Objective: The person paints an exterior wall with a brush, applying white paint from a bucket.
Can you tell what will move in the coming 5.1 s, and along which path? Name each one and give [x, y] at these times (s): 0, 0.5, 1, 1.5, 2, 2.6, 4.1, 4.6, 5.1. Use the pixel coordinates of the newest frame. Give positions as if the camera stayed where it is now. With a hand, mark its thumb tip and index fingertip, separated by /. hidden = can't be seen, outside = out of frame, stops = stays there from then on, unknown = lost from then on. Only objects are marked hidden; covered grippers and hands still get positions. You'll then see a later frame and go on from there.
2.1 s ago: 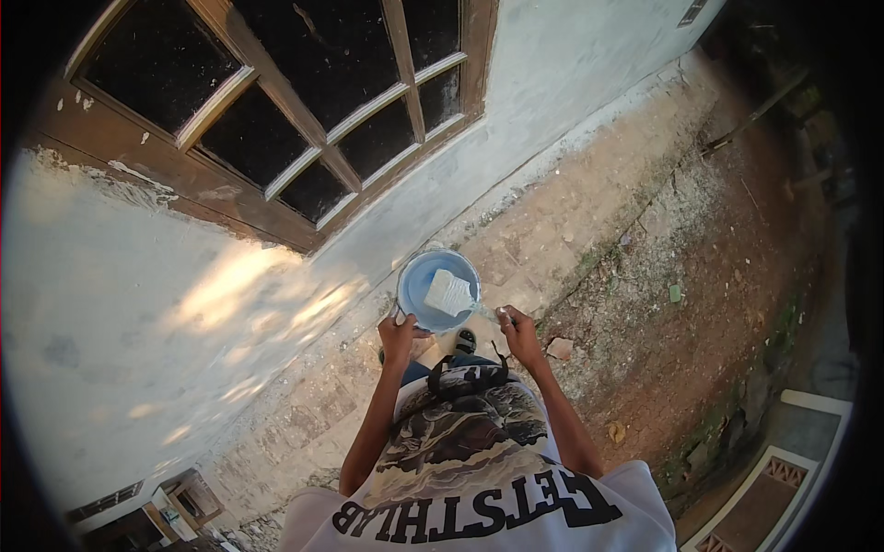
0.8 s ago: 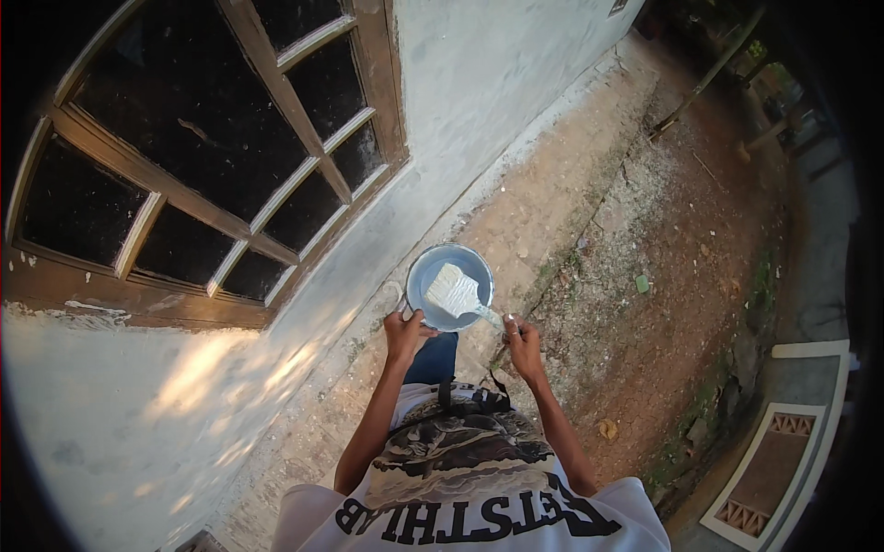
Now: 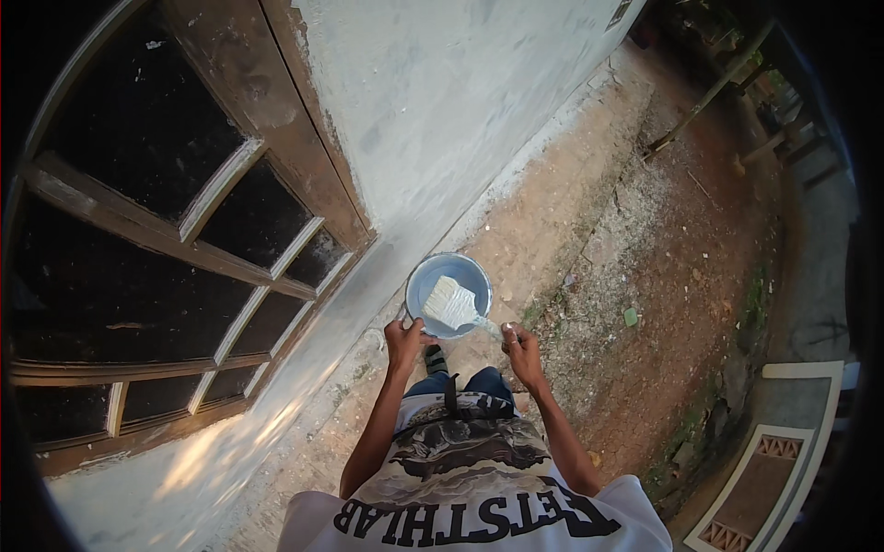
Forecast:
small light-blue paint bucket: [447, 295] [466, 253] [488, 232] [469, 246] [456, 256] [453, 253] [437, 253] [451, 241] [471, 220]
wide paint-covered brush: [466, 312] [486, 261] [532, 188] [492, 181] [473, 160] [479, 162] [466, 153] [500, 163] [497, 156]
left hand: [421, 320]/[420, 319] [443, 279]/[439, 273] [479, 256]/[478, 259] [468, 270]/[460, 271] [457, 280]/[443, 278] [450, 275]/[436, 273] [429, 277]/[420, 273] [443, 265]/[438, 263] [472, 242]/[463, 245]
right hand: [506, 327]/[502, 341] [524, 271]/[518, 284] [558, 205]/[557, 213] [503, 191]/[504, 200] [477, 165]/[478, 173] [482, 168]/[483, 175] [471, 165]/[471, 173] [519, 189]/[518, 173] [521, 171]/[521, 167]

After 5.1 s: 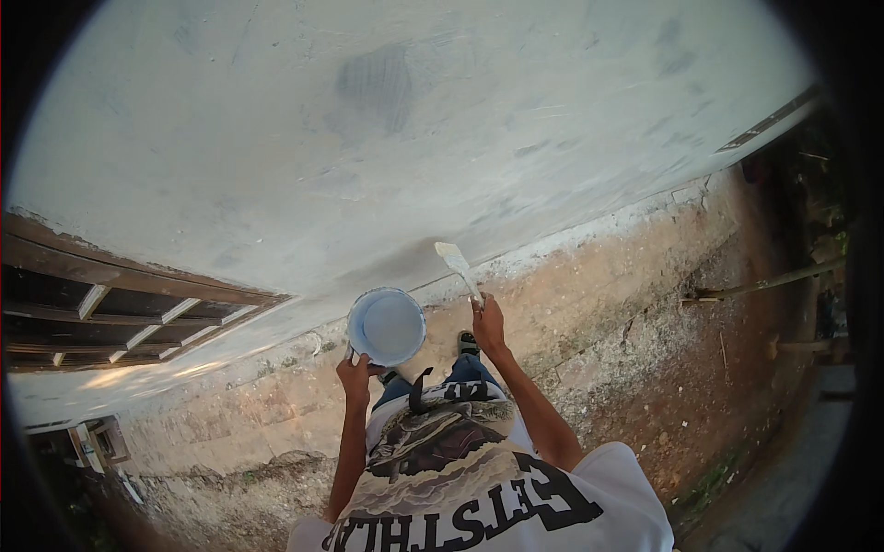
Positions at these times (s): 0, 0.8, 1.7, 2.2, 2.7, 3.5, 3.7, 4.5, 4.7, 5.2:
small light-blue paint bucket: [385, 327] [428, 329] [410, 347] [396, 349] [386, 366] [378, 377] [377, 378] [384, 379] [391, 379] [422, 369]
wide paint-covered brush: [460, 268] [429, 340] [411, 352] [412, 321] [400, 273] [416, 248] [419, 266] [436, 269] [438, 265] [463, 236]
left hand: [366, 353]/[364, 347] [416, 358]/[412, 361] [402, 377]/[401, 377] [390, 378]/[392, 376] [384, 395]/[386, 395] [379, 406]/[382, 407] [378, 408]/[381, 410] [387, 411]/[389, 410] [396, 408]/[399, 409] [433, 399]/[434, 399]
right hand: [475, 301]/[482, 293] [434, 336]/[446, 333] [439, 347]/[435, 361] [452, 322]/[449, 336] [419, 274]/[412, 283] [437, 246]/[428, 255] [447, 266]/[437, 278] [458, 265]/[450, 276] [451, 262]/[445, 271] [496, 232]/[488, 245]

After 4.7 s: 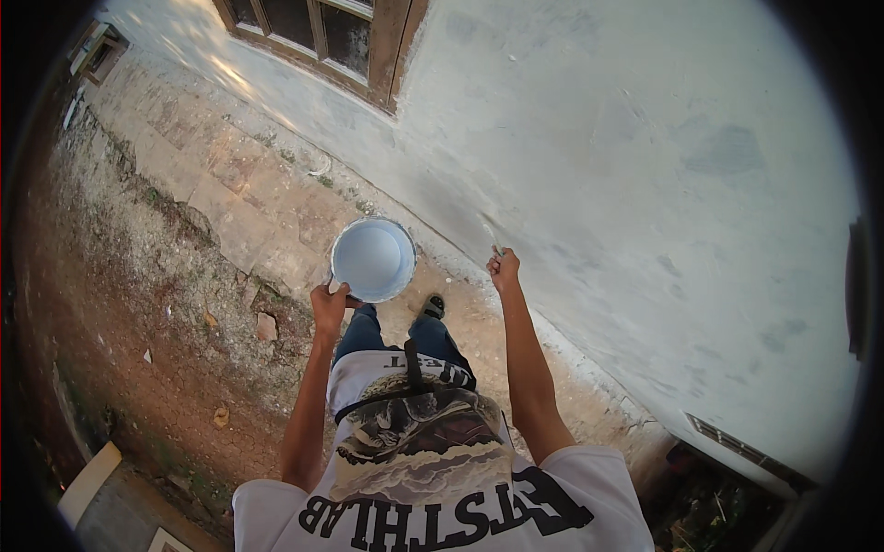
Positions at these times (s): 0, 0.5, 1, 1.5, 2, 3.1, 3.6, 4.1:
small light-blue paint bucket: [372, 259] [399, 282] [428, 298] [426, 297] [452, 283] [414, 285] [404, 284] [413, 286]
wide paint-covered brush: [493, 236] [550, 244] [518, 235] [541, 262] [480, 301] [526, 193] [509, 186] [515, 196]
left hand: [347, 283]/[345, 287] [380, 311]/[378, 312] [413, 329]/[411, 329] [412, 328]/[407, 325] [432, 313]/[425, 310] [399, 314]/[397, 314] [391, 313]/[389, 317] [400, 316]/[399, 318]
right hand: [504, 246]/[492, 245] [570, 270]/[555, 270] [531, 243]/[521, 244] [562, 280]/[551, 285] [509, 309]/[505, 316] [541, 223]/[549, 220] [522, 215]/[531, 212] [528, 228]/[535, 221]

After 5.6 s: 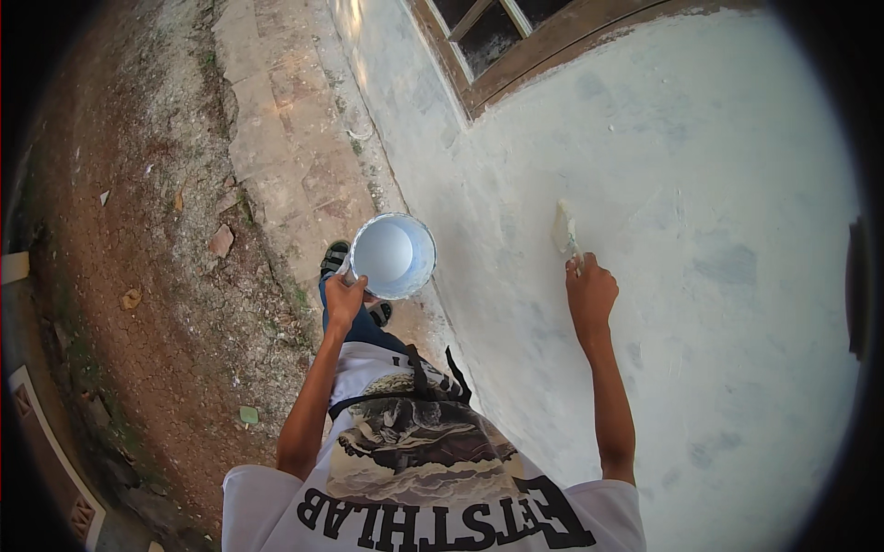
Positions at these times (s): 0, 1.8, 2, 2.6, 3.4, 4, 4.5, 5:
small light-blue paint bucket: [392, 255] [460, 220] [464, 227] [442, 208] stops
wide paint-covered brush: [569, 235] [477, 225] [470, 223] [552, 223] [562, 208] [572, 220] [568, 231] [630, 273]
left hand: [365, 275]/[364, 276] [420, 214]/[412, 214] [423, 218]/[418, 217] [404, 205]/[395, 209] stops
right hand: [574, 260]/[582, 268] [492, 263]/[476, 265] [480, 255]/[464, 259] [562, 261]/[551, 267] [566, 242]/[559, 240] [581, 260]/[574, 261] [576, 273]/[566, 274] [625, 324]/[617, 316]

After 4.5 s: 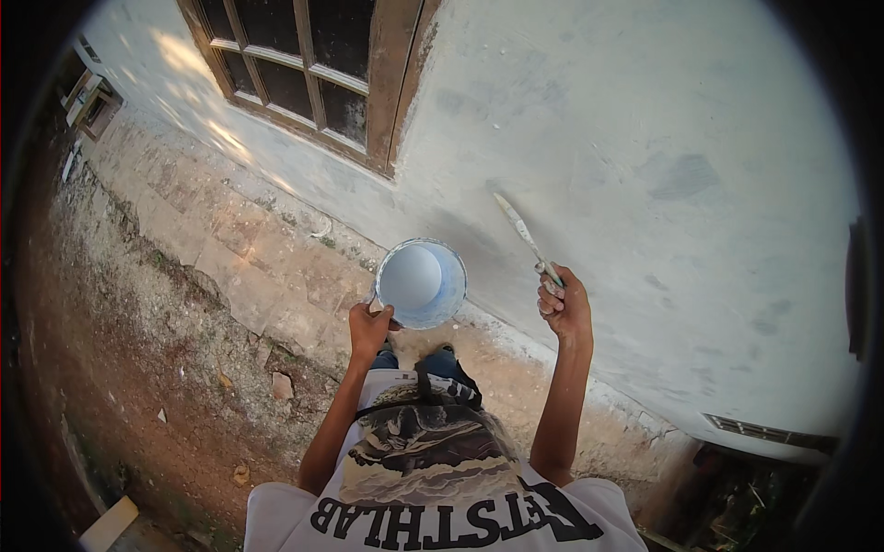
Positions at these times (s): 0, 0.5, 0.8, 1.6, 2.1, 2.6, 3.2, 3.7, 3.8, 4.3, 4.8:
small light-blue paint bucket: [421, 283] [422, 281] [430, 280] [464, 286] [439, 279] [429, 279] [421, 276] [427, 276] [428, 278] stops
wide paint-covered brush: [524, 233] [597, 236] [505, 284] [447, 292] [484, 280] [537, 212] [531, 207] [554, 217] [574, 220] [532, 207] [543, 231]
left hand: [390, 306]/[387, 310] [391, 305]/[387, 306] [399, 302]/[394, 303] [426, 305]/[419, 305] [407, 300]/[406, 301] [396, 303]/[394, 303] [389, 301]/[387, 302] [394, 300]/[390, 303] [395, 300]/[391, 303] stops
right hand: [555, 262]/[545, 271] [620, 282]/[607, 283] [538, 311]/[531, 325] [465, 310]/[470, 305] [517, 310]/[506, 322] [570, 232]/[566, 237] [566, 225]/[559, 233] [590, 238]/[587, 251] [610, 252]/[604, 261] [568, 233]/[560, 243] [577, 260]/[566, 269]

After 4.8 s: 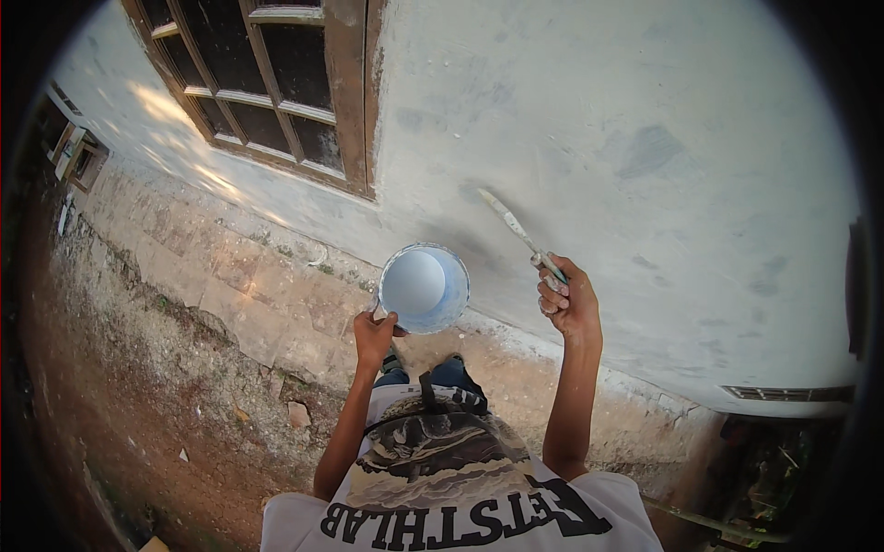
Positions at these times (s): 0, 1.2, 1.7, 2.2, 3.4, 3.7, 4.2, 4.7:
small light-blue paint bucket: [424, 288] [507, 315] [536, 319] [537, 320] [498, 290] [494, 288] [483, 286] [484, 288]
wide paint-covered brush: [517, 229] [497, 326] [535, 330] [536, 344] [519, 331] [486, 321] [475, 319] [476, 321]
left hand: [394, 314]/[390, 315] [475, 333]/[465, 334] [505, 341]/[499, 335] [511, 348]/[504, 345] [470, 322]/[467, 322] [462, 320]/[458, 319] [450, 319]/[447, 318] [452, 320]/[450, 318]
right hand: [554, 252]/[544, 263] [505, 338]/[510, 340] [552, 349]/[549, 343] [558, 359]/[555, 352] [533, 346]/[534, 327] [590, 246]/[600, 249] [600, 204]/[615, 219] [597, 233]/[608, 252]

